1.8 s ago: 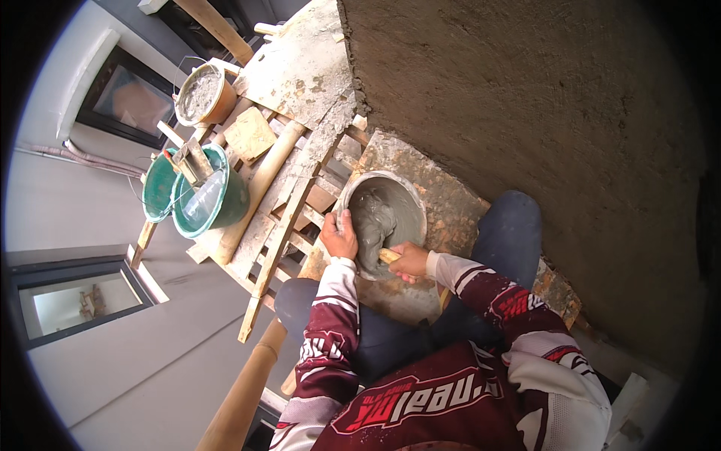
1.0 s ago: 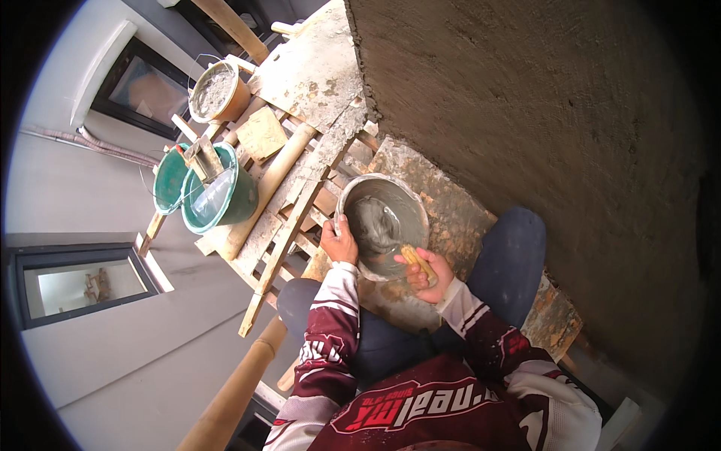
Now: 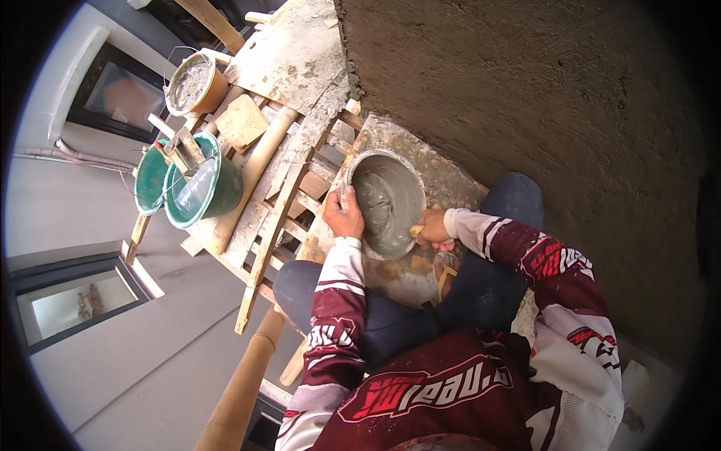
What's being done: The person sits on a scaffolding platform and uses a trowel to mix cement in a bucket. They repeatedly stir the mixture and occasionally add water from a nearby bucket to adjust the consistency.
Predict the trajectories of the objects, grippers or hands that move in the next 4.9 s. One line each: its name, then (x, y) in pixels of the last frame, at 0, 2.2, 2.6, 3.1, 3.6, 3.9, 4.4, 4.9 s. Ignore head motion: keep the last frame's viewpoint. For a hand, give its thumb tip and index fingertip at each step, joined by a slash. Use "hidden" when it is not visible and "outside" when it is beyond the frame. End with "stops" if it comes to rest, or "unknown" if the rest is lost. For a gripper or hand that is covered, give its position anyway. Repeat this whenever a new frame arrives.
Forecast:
trowel with wooden handle: (412, 233) (406, 201) (395, 192) (404, 221) (389, 238) (384, 238) (373, 215) (407, 215)
left hand: (349, 189)/(347, 196) (346, 191)/(344, 203) (353, 188)/(351, 200) (352, 191)/(350, 199) (344, 196)/(343, 207) (341, 194)/(341, 209) (324, 200)/(328, 216) (336, 194)/(337, 207)
right hand: (421, 244)/(428, 245) (421, 215)/(420, 197) (403, 210)/(407, 207) (421, 230)/(419, 225) (401, 253)/(407, 251) (392, 253)/(396, 252) (383, 215)/(368, 226) (417, 219)/(416, 230)

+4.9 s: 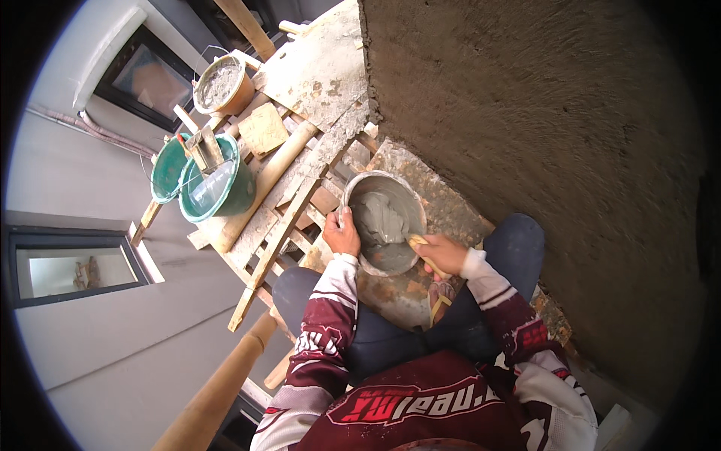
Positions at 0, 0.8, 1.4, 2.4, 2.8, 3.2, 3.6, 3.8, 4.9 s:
trowel with wooden handle: (410, 239) (400, 199) (394, 256) (399, 243) (401, 202) (405, 247) (399, 256) (395, 259) (401, 236)
left hand: (346, 210)/(345, 222) (363, 208)/(359, 216) (359, 209)/(356, 216) (347, 203)/(343, 218) (362, 209)/(359, 216) (357, 207)/(355, 217) (360, 209)/(357, 217) (358, 211)/(355, 220) (347, 207)/(345, 223)
right hand: (419, 245)/(417, 255) (410, 219)/(409, 203) (397, 265)/(405, 269) (403, 249)/(412, 249) (411, 225)/(412, 213) (413, 258)/(423, 260) (406, 269)/(414, 267) (401, 271)/(410, 273) (406, 243)/(414, 258)

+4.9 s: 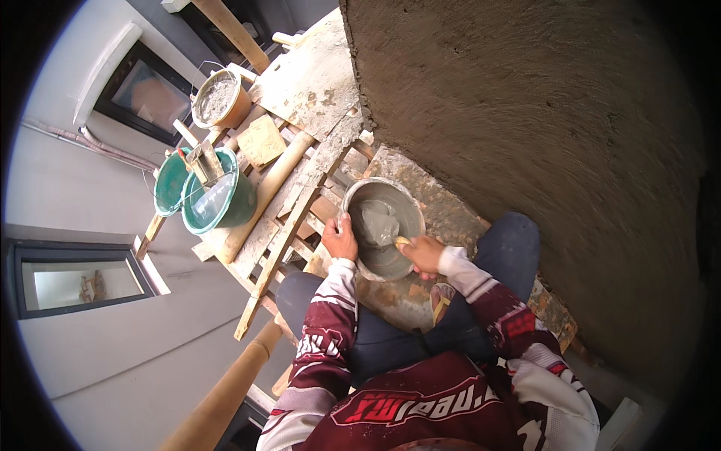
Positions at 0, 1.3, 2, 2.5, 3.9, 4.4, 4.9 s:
trowel with wooden handle: (398, 240) (389, 261) (380, 255) (398, 234) (391, 260) (395, 239) (400, 244)
left hand: (345, 215)/(343, 230) (358, 216)/(356, 221) (345, 217)/(343, 232) (342, 217)/(342, 231) (358, 216)/(356, 225) (347, 215)/(347, 227) (357, 217)/(355, 225)
right hand: (403, 247)/(412, 262) (392, 272)/(403, 274) (384, 255)/(385, 268) (407, 234)/(392, 247) (394, 271)/(407, 272) (408, 236)/(391, 248) (401, 250)/(414, 257)

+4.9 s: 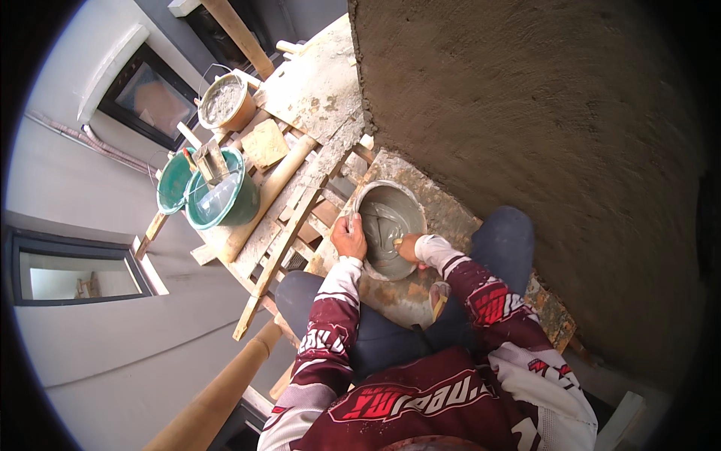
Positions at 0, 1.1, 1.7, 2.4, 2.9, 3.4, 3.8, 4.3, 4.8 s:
trowel with wooden handle: (398, 242) (392, 260) (375, 243) (423, 232) (390, 240) (403, 238) (398, 247) (389, 250) (398, 249)
cement-coated gray mixing bucket: (389, 229) (392, 234) (379, 230) (387, 228) (386, 230) (389, 229) (384, 229) (384, 229) (373, 230)
left hand: (356, 216)/(354, 225) (360, 218)/(357, 224) (339, 221)/(339, 236) (351, 216)/(350, 231) (353, 217)/(353, 227) (356, 214)/(353, 224) (351, 218)/(349, 232) (351, 220)/(347, 236) (334, 221)/(334, 235)
right hand: (399, 248)/(412, 255) (396, 272)/(409, 272) (380, 243)/(376, 257) (429, 241)/(437, 238) (396, 247)/(400, 257) (413, 248)/(415, 238) (402, 260)/(407, 262) (392, 266)/(396, 264) (414, 256)/(408, 242)

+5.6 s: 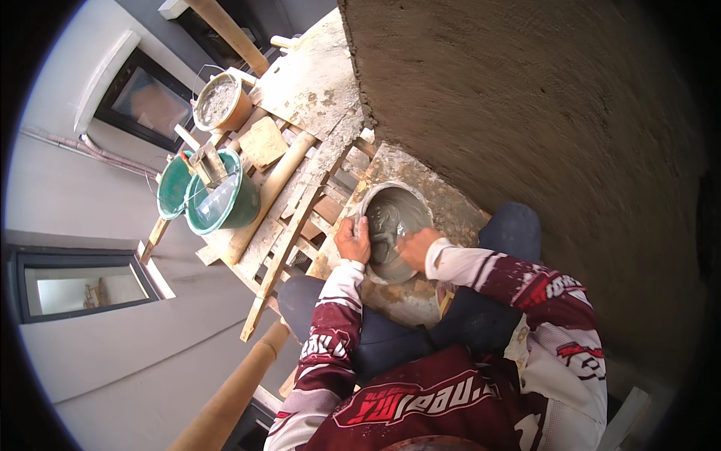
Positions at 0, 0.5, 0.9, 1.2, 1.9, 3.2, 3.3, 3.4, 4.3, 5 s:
trowel with wooden handle: (398, 240) (406, 218) (407, 250) (387, 257) (400, 236) (382, 248) (383, 246) (393, 235) (403, 203) (393, 257)
right hand: (410, 253)/(409, 243) (411, 241)/(413, 239) (420, 262)/(423, 254) (396, 271)/(399, 272) (406, 241)/(406, 251) (390, 251)/(389, 260) (391, 247)/(387, 257) (404, 234)/(390, 246) (417, 226)/(419, 222) (399, 264)/(405, 267)

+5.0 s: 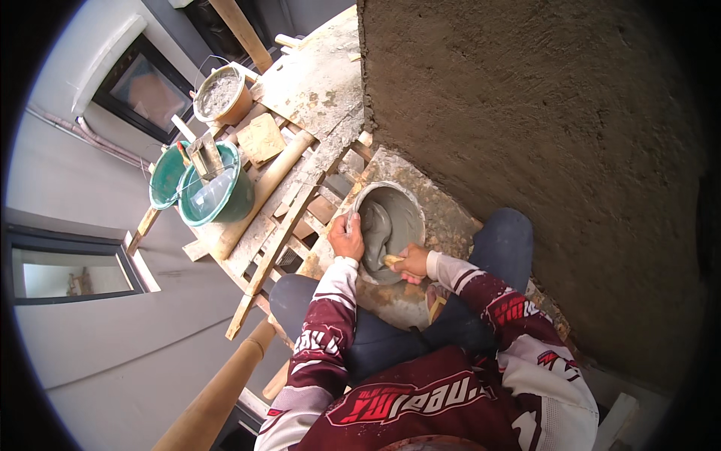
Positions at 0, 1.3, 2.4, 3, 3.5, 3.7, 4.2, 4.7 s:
trowel with wooden handle: (386, 259) (416, 231) (388, 203) (401, 215) (400, 247) (399, 251) (394, 254) (388, 262)
right hand: (392, 266)/(398, 270) (423, 241)/(429, 236) (397, 227)/(402, 228) (409, 231)/(409, 225) (410, 260)/(412, 255) (403, 262)/(409, 260) (395, 266)/(397, 268) (390, 274)/(391, 269)

